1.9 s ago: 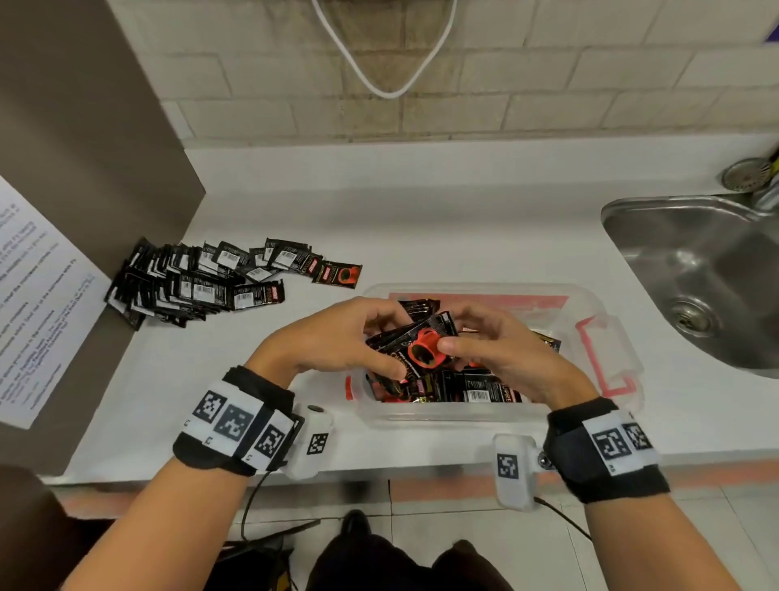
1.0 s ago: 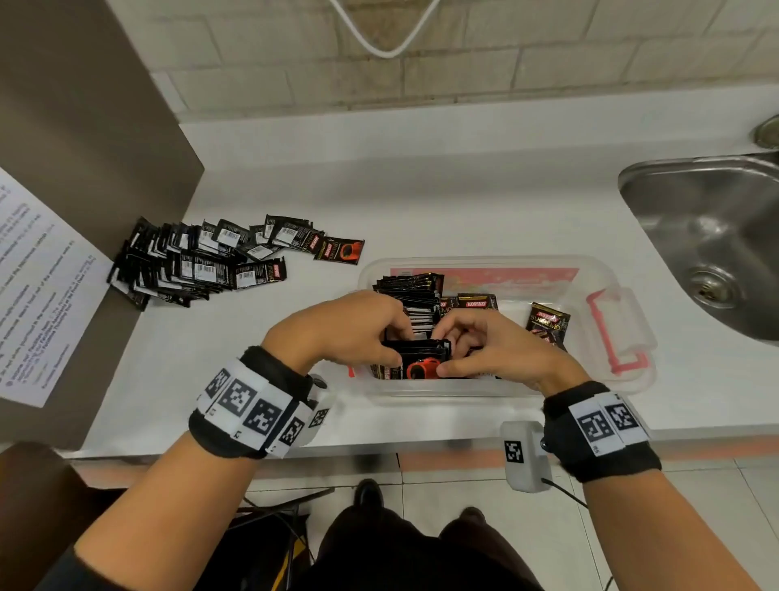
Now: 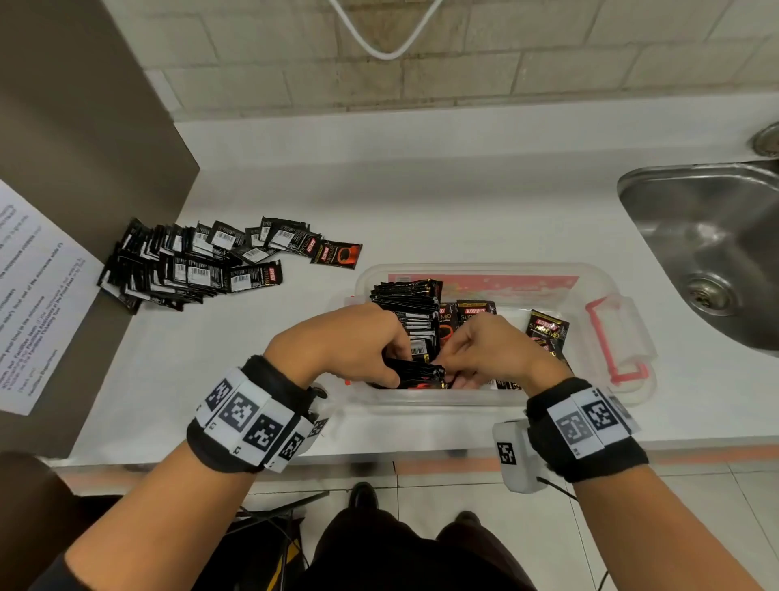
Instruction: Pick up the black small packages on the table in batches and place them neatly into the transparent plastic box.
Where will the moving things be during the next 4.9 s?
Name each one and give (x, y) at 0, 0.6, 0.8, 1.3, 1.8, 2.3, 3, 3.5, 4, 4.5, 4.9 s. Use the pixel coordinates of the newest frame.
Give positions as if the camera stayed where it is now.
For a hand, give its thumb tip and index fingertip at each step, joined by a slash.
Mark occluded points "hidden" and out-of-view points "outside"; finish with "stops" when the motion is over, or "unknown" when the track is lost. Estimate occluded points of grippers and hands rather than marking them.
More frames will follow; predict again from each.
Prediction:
left hand: (397, 381)/(408, 374) (402, 363)/(395, 363) (406, 363)/(388, 351) (413, 314)/(417, 276) (424, 319)/(419, 278) (427, 319)/(420, 282) (427, 319)/(420, 283) (425, 317)/(421, 281) (422, 314)/(415, 276) (397, 306)/(395, 277) (328, 274)/(334, 254)
right hand: (438, 365)/(437, 369) (434, 361)/(437, 356) (443, 332)/(448, 335) (412, 284)/(442, 279) (445, 271)/(436, 270) (485, 382)/(519, 363) (475, 374)/(512, 364) (534, 364)/(519, 350) (484, 301)/(487, 294) (384, 273)/(415, 269) (357, 268)/(399, 227)

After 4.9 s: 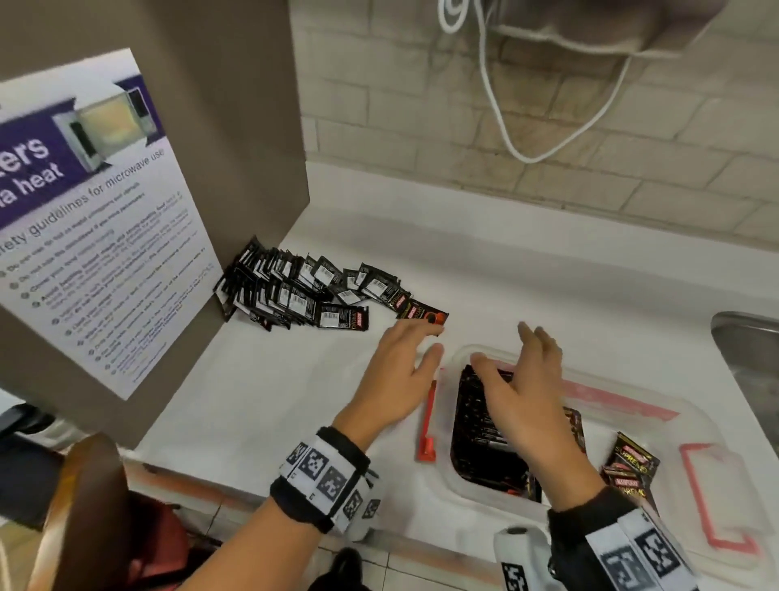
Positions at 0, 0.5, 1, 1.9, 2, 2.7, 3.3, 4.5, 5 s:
bundle of black coffee sachets: (321, 312) (321, 312) (306, 307) (326, 299) (326, 297) (333, 319) (341, 292) (519, 273) (608, 349)
left hand: (436, 345)/(443, 325) (290, 303)/(254, 284) (294, 293)/(271, 282) (332, 308)/(318, 293) (334, 310)/(318, 293) (339, 299)/(330, 296) (325, 337)/(344, 287) (499, 309)/(504, 279) (594, 400)/(599, 340)
right hand: (475, 351)/(518, 319) (323, 338)/(353, 314) (307, 335)/(321, 302) (302, 334)/(339, 288) (312, 332)/(339, 287) (308, 337)/(325, 307) (319, 311)/(342, 281) (488, 290)/(500, 270) (584, 365)/(607, 335)

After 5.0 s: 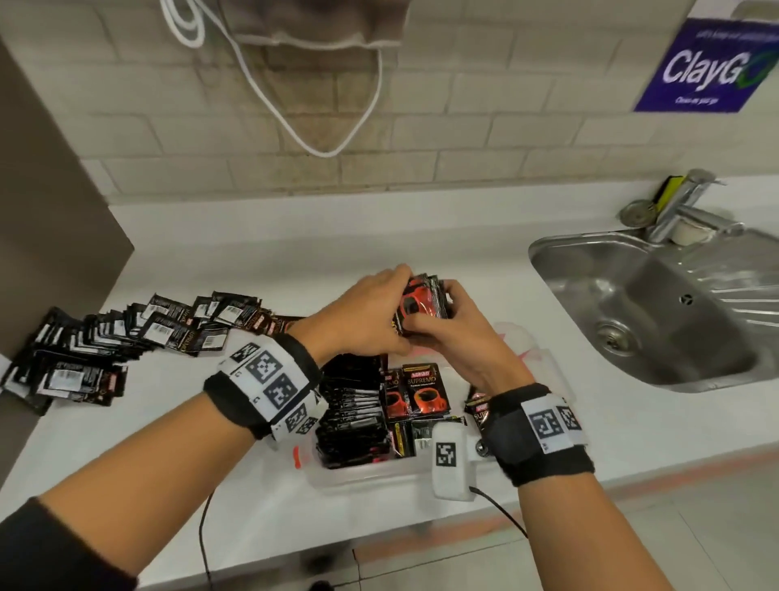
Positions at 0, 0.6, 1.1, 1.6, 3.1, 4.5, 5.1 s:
bundle of black coffee sachets: (422, 302) (439, 341) (436, 364) (429, 360) (424, 360) (409, 360) (409, 360)
left hand: (420, 350)/(411, 298) (428, 365)/(432, 332) (414, 382)/(429, 343) (405, 372)/(423, 331) (409, 385)/(423, 334) (266, 310)/(259, 295) (73, 381)/(31, 407)
right hand: (401, 324)/(416, 291) (427, 373)/(440, 342) (424, 381)/(434, 356) (427, 375)/(421, 365) (438, 383)/(439, 353) (289, 322)/(299, 285) (122, 407)/(118, 374)

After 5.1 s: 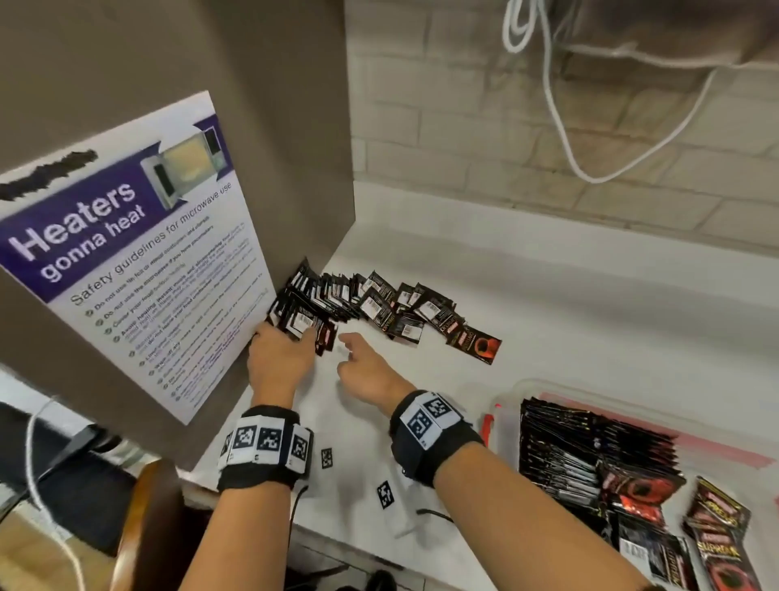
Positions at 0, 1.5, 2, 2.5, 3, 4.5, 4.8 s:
bundle of black coffee sachets: (299, 322) (360, 295) (433, 303) (655, 396) (769, 503) (664, 502) (656, 503)
black sachet with red cup: hidden (373, 338) (360, 378) stops
left hand: (311, 328)/(276, 335) (374, 295)/(378, 291) (448, 305)/(454, 268) (638, 437)/(631, 382) (756, 556)/(757, 486) (649, 530)/(671, 465) (629, 519)/(655, 456)
right hand: (342, 367)/(341, 335) (378, 287)/(364, 292) (452, 302)/(442, 277) (642, 416)/(649, 380) (765, 504)/outside (694, 521)/(654, 446) (694, 474)/(661, 458)

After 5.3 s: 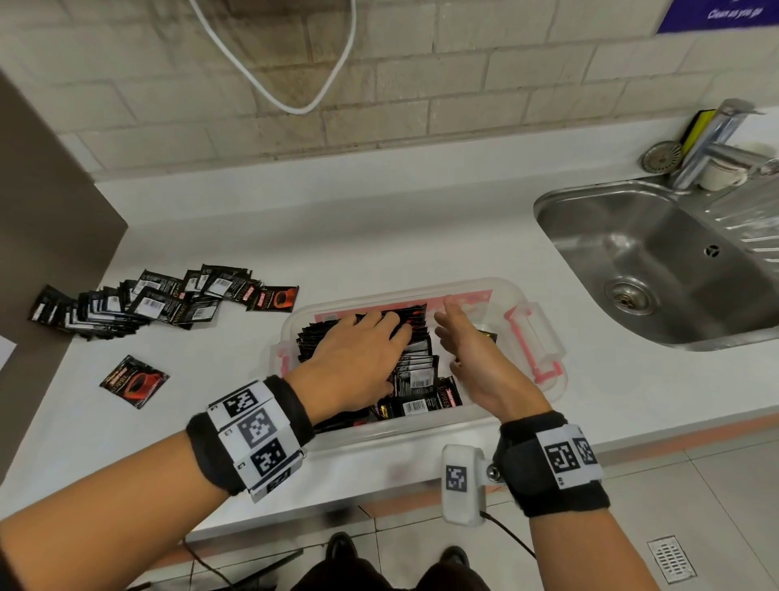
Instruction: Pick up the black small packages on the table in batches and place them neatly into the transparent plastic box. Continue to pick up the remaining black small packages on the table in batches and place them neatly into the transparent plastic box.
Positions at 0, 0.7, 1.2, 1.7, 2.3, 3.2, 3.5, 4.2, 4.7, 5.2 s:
black sachet with red cup: (134, 381) (134, 381) (134, 381) (139, 387) (155, 358) (203, 337) (205, 340) (164, 314) hidden hidden
handful of black coffee sachets: (228, 286) (228, 286) (228, 286) (228, 286) (228, 286) (238, 283) (239, 284) (232, 271) (206, 224) (272, 209)
left hand: (393, 383)/(408, 321) (392, 389)/(411, 323) (330, 318)/(319, 258) (153, 368)/(123, 344) (156, 348)/(151, 324) (199, 320)/(215, 295) (204, 324)/(220, 298) (191, 286)/(192, 280) (157, 168)/(191, 191) (276, 205)/(260, 176)
right hand: (442, 302)/(426, 308) (439, 299)/(422, 306) (358, 251)/(370, 248) (140, 317)/(182, 281) (230, 299)/(245, 272) (244, 299)/(265, 290) (252, 311)/(268, 286) (222, 293)/(243, 281) (163, 234)/(174, 216) (234, 254)/(283, 166)

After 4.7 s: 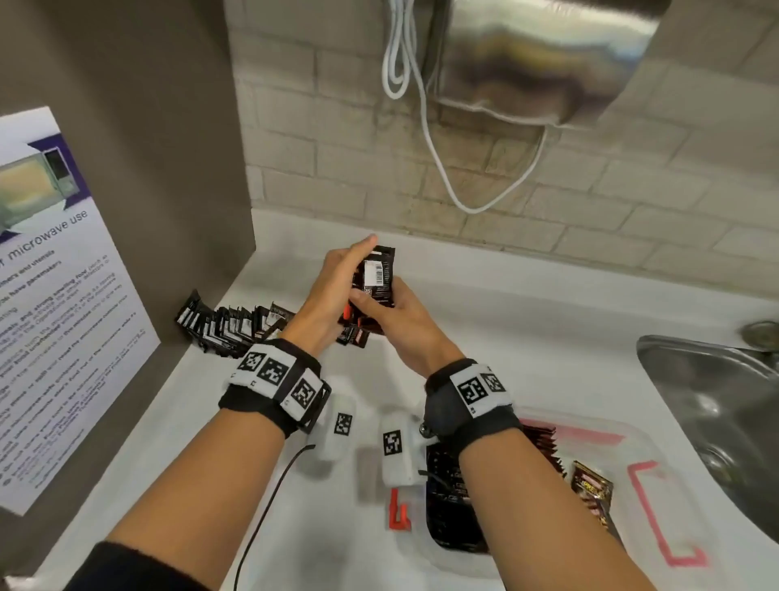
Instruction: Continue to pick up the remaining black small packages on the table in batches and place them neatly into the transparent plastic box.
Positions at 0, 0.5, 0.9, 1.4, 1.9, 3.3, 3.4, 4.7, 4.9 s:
handful of black coffee sachets: (370, 286) (443, 295) (519, 345) (575, 435) (565, 518) (535, 509) (535, 509) hidden hidden
left hand: (376, 239)/(376, 258) (467, 300)/(459, 270) (558, 378)/(544, 318) (594, 480)/(583, 443) (572, 543)/(559, 513) (543, 524)/(534, 497) (543, 518)/(535, 491) (291, 354)/(302, 284) (289, 373)/(301, 298)
right hand: (354, 293)/(359, 277) (435, 340)/(483, 268) (505, 395)/(540, 318) (614, 479)/(598, 429) (591, 545)/(593, 520) (579, 503)/(559, 497) (584, 497)/(563, 488) (326, 315)/(337, 284) (337, 343)/(354, 324)

